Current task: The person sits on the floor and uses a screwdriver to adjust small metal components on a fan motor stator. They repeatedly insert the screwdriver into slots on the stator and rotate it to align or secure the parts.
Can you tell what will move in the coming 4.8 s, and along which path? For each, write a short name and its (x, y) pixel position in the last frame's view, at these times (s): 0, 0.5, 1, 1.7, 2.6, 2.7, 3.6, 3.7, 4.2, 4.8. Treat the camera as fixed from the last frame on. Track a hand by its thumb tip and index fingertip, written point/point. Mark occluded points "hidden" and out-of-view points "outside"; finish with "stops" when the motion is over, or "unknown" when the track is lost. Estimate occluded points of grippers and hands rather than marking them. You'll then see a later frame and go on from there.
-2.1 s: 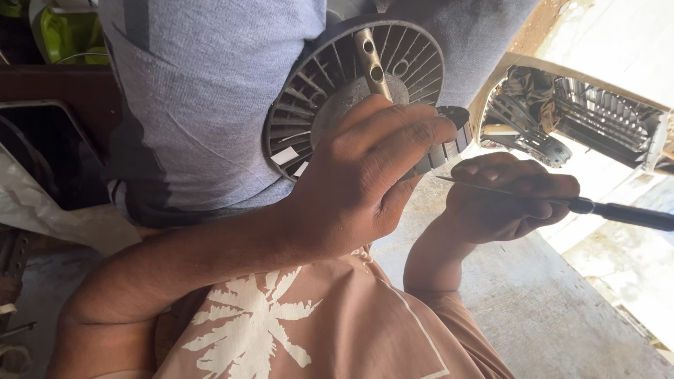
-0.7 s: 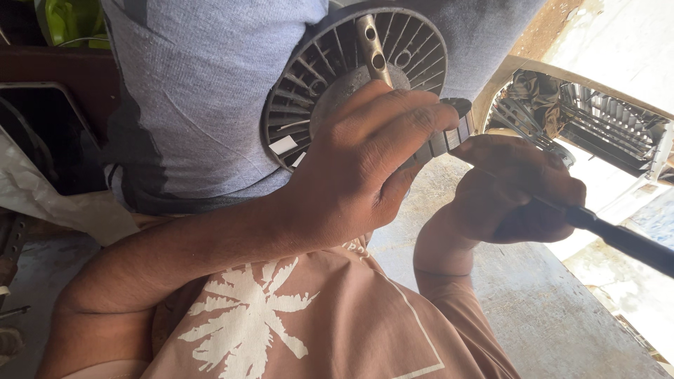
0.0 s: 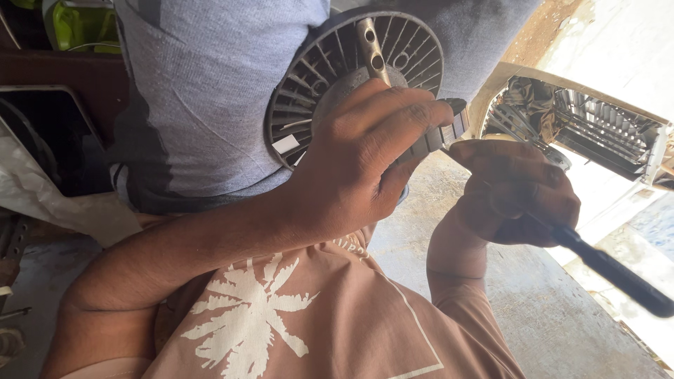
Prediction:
blue-handled screwdriver: (558, 232) (561, 219) (536, 227) (567, 208) (601, 161) (615, 147) (437, 196) (436, 196) (431, 202) (427, 191)
right hand: (568, 219)/(516, 201) (509, 194)/(506, 180) (486, 170)/(486, 173) (538, 207)/(513, 187) (618, 178)/(585, 152) (600, 173)/(595, 151) (414, 158)/(397, 143) (404, 156)/(396, 137) (392, 154)/(394, 136) (385, 155)/(393, 132)

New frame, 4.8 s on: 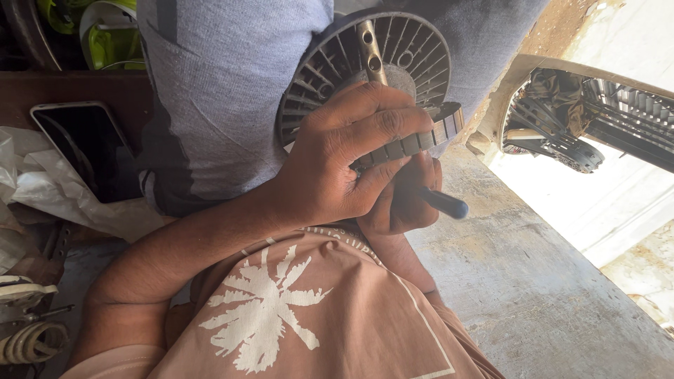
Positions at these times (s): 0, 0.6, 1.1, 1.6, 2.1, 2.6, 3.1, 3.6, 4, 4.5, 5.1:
slotted metal fan stator with shaft: (404, 142) (405, 140) (399, 139) (401, 134) (401, 138) (394, 133) (391, 126) (393, 135) (395, 133) (397, 126) (406, 110)
blue-handled screwdriver: (425, 194) (435, 192) (428, 190) (428, 188) (420, 186) (403, 191) (394, 181) (412, 186) (419, 181) (389, 177) (376, 161)
left hand: (405, 153)/(423, 126) (404, 152)/(421, 123) (404, 152)/(414, 126) (408, 149)/(415, 103) (398, 154)/(427, 92) (381, 149)/(419, 100) (382, 145)/(415, 104) (389, 150)/(409, 95) (390, 146)/(399, 88) (386, 141)/(418, 98) (363, 138)/(414, 96)
right hand: (383, 159)/(389, 137) (397, 179)/(418, 151) (390, 176)/(414, 150) (392, 171)/(411, 146) (382, 169)/(403, 143) (378, 164)/(405, 141) (363, 173)/(397, 133) (376, 174)/(398, 142) (377, 178)/(399, 142) (377, 157)/(403, 133) (373, 157)/(399, 127)

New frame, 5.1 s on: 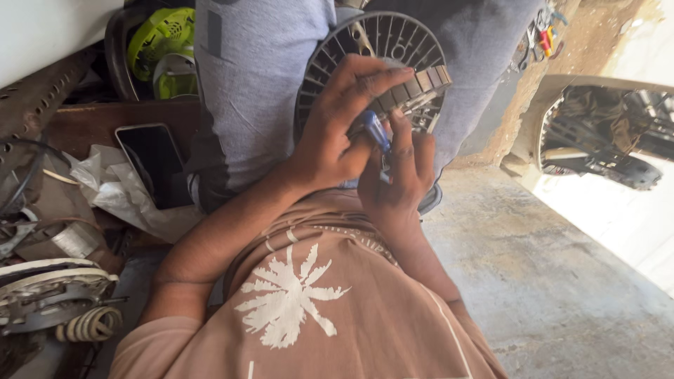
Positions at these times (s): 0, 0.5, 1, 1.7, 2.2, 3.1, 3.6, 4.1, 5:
slotted metal fan stator with shaft: (400, 95) (395, 109) (400, 110) (408, 118) (407, 117) (397, 110) (379, 100) (372, 105) (381, 111)
blue-handled screwdriver: (384, 147) (420, 157) (515, 116) (489, 93) (491, 94) (493, 97) (584, 43) (492, 40) (461, 36)
left hand: (369, 126)/(401, 79) (386, 138)/(381, 90) (386, 134)/(377, 81) (410, 153)/(414, 122) (412, 171)/(425, 107) (397, 127)/(368, 124) (381, 133)/(359, 129) (379, 128)/(360, 131) (380, 144)/(370, 139)
right hand: (384, 147)/(400, 113) (400, 166)/(404, 128) (489, 112)/(471, 97) (478, 107)/(451, 117) (478, 107)/(451, 116) (478, 111)/(449, 92) (578, 75)/(535, 89) (448, 83)/(456, 94) (418, 76)/(428, 93)

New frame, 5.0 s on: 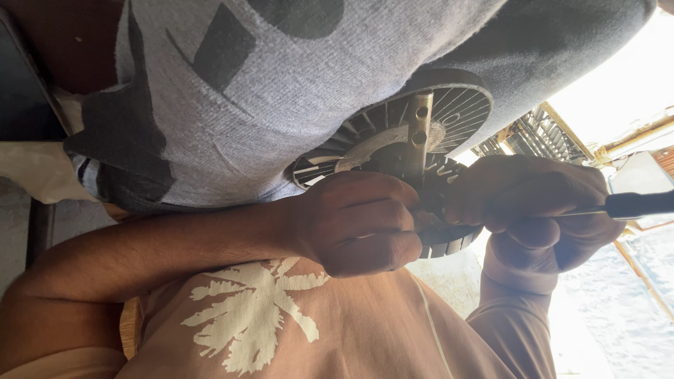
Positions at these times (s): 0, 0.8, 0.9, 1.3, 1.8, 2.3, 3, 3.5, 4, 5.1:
slotted metal fan stator with shaft: (423, 202) (422, 205) (423, 205) (420, 206) (416, 208) (417, 207) (417, 204) (415, 199) (418, 202) (456, 298)
blue-handled screwdriver: (609, 207) (611, 218) (608, 216) (590, 211) (572, 226) (595, 247) (587, 300) (564, 317) (627, 252) outside
left hand: (411, 241)/(411, 243) (406, 243)/(412, 244) (407, 241)/(409, 241) (404, 249)/(406, 244) (403, 245)/(410, 246) (401, 246)/(404, 244) (406, 241)/(405, 238) (403, 236)/(405, 230) (410, 245)/(397, 230) (433, 268)/(430, 241)
right hand: (540, 234)/(502, 215) (523, 205)/(506, 217) (542, 233)/(506, 219) (555, 244)/(509, 222) (564, 243)/(518, 218) (585, 247)/(533, 216) (600, 266)/(546, 230) (601, 282)/(550, 242) (601, 261)/(550, 225) (665, 196)/(612, 166)

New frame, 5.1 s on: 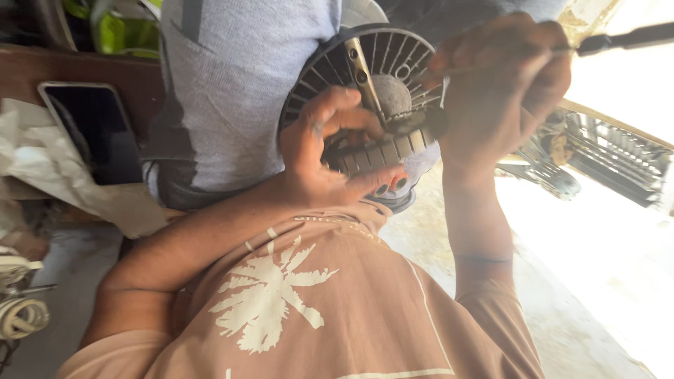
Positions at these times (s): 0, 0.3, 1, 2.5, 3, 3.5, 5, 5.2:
slotted metal fan stator with shaft: (383, 145) (402, 177) (466, 215) (525, 245) stops
blue-handled screwdriver: (582, 47) (574, 63) hidden (548, 202) stops
small white insulation paper piece: hidden hidden hidden (385, 228) (385, 228) (385, 228) (321, 162) (359, 217)
left hand: (399, 170)/(355, 98) (398, 172)/(381, 108) (379, 163)/(382, 105) (255, 59)/(291, 26) (124, 102)/(167, 60) outside (324, 169)/(313, 164) (368, 230)/(361, 217)
right hand: (538, 55)/(500, 47) (528, 74)/(488, 57) (468, 135)/(469, 142) (461, 242)/(494, 185) (512, 169)/(605, 130) (502, 142)/(508, 127) (422, 286)/(444, 270) (370, 239)/(379, 208)

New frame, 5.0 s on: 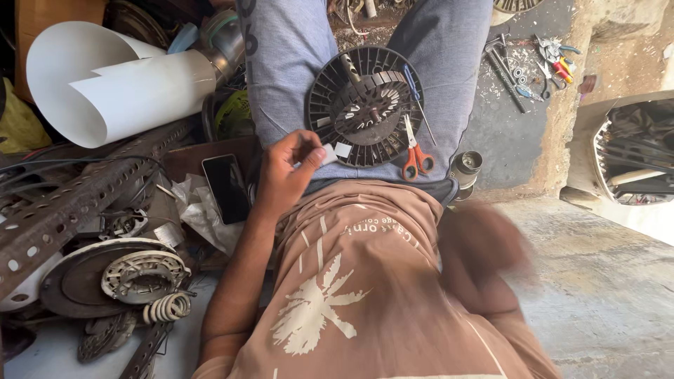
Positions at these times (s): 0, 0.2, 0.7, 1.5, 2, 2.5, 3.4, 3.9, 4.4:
small white insulation paper piece: (327, 154) (354, 174) (364, 179) (368, 193) (379, 204) (380, 213) (374, 205) stops
left hand: (325, 153)/(320, 153) (349, 171)/(344, 166) (362, 183)/(361, 187) (369, 192)/(367, 190) (380, 207)/(378, 202) (383, 217)/(379, 213) (379, 203)/(376, 206) stops
right hand: (404, 201)/(409, 182) (364, 185)/(364, 164) (373, 183)/(372, 176) (385, 186)/(378, 185) (391, 205)/(382, 202) (390, 214)/(383, 210) (391, 205)/(381, 203) (384, 209)/(376, 206) (387, 209)/(379, 206)

